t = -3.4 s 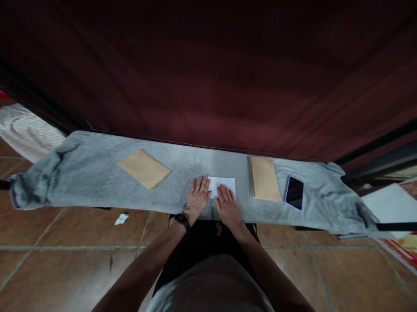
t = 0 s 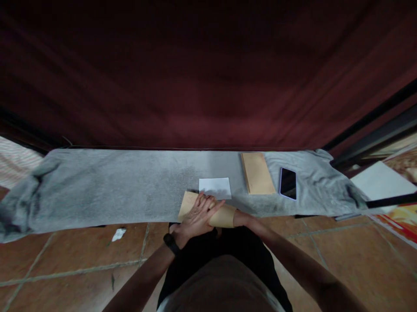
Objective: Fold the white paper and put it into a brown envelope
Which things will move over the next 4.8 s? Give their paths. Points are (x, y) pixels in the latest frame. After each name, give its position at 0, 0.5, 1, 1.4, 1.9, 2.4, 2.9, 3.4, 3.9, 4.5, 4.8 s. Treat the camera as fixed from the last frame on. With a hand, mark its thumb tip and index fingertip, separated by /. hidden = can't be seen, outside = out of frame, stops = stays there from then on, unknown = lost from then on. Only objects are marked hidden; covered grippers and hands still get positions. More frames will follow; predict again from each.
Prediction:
folded white paper: (214, 188) (214, 188) (214, 188) (215, 188) (212, 190) (223, 182) (219, 197) (218, 193) hidden hidden hidden
brown envelope: (207, 211) (211, 212) (200, 207) (185, 202) (179, 203) (176, 202) (179, 203) (195, 202) (197, 202) stops
left hand: (211, 223)/(224, 202) (203, 221)/(217, 201) (195, 216)/(206, 196) (181, 211)/(185, 188) (178, 212)/(179, 188) (177, 211)/(176, 187) (181, 212)/(180, 187) (198, 216)/(198, 188) (198, 214)/(202, 189) stops

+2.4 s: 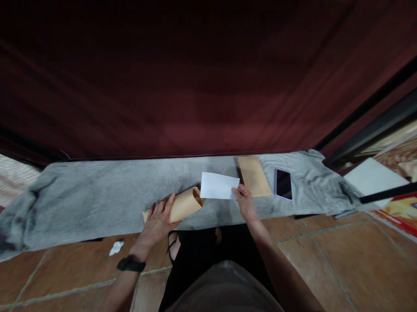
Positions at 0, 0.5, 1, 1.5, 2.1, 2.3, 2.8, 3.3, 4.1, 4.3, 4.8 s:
folded white paper: (220, 186) (216, 202) (216, 198) hidden hidden hidden hidden hidden hidden hidden hidden
brown envelope: (175, 209) (177, 210) (193, 209) (195, 208) (196, 206) (197, 205) (210, 184) (208, 187) stops
left hand: (176, 218)/(173, 194) (179, 219)/(177, 194) (196, 222)/(195, 194) (197, 220)/(200, 194) (198, 219)/(201, 193) (198, 217)/(200, 192) (206, 200)/(205, 199) (204, 201)/(203, 199) (216, 177)/(218, 168) (217, 183)/(218, 174) (217, 208)/(221, 196)
right hand: (233, 189)/(231, 189) (231, 199)/(234, 205) (215, 204)/(211, 209) (219, 206)/(216, 205) (220, 204)/(220, 201) (220, 203)/(222, 196) (218, 202)/(219, 199) (225, 203)/(220, 195) (217, 209)/(211, 200) (218, 209)/(212, 201) (222, 207)/(216, 205)

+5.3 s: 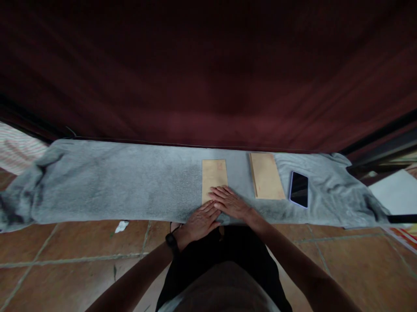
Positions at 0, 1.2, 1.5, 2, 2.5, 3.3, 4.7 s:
brown envelope: (215, 183) (215, 182) (215, 182) (215, 182) (215, 183) (215, 183) (229, 183)
left hand: (220, 224)/(223, 211) (211, 215)/(216, 206) (209, 209)/(214, 204) (208, 215)/(215, 204) (207, 219)/(210, 204) (211, 217)/(212, 204) (217, 203)/(217, 196)
right hand: (216, 205)/(209, 196) (227, 214)/(221, 206) (227, 206)/(224, 205) (213, 223)/(212, 207) (229, 218)/(225, 204) (226, 218)/(224, 203) unknown

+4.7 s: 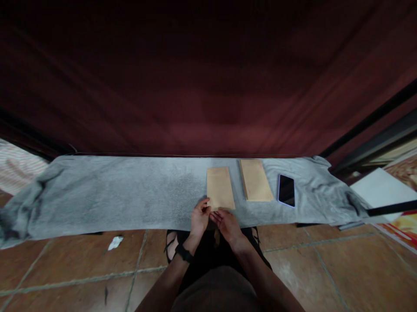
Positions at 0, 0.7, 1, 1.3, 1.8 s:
left hand: (211, 207)/(210, 201) (224, 207)/(226, 196) (225, 187)/(227, 177) (223, 177)/(225, 169) (228, 198)/(233, 190)

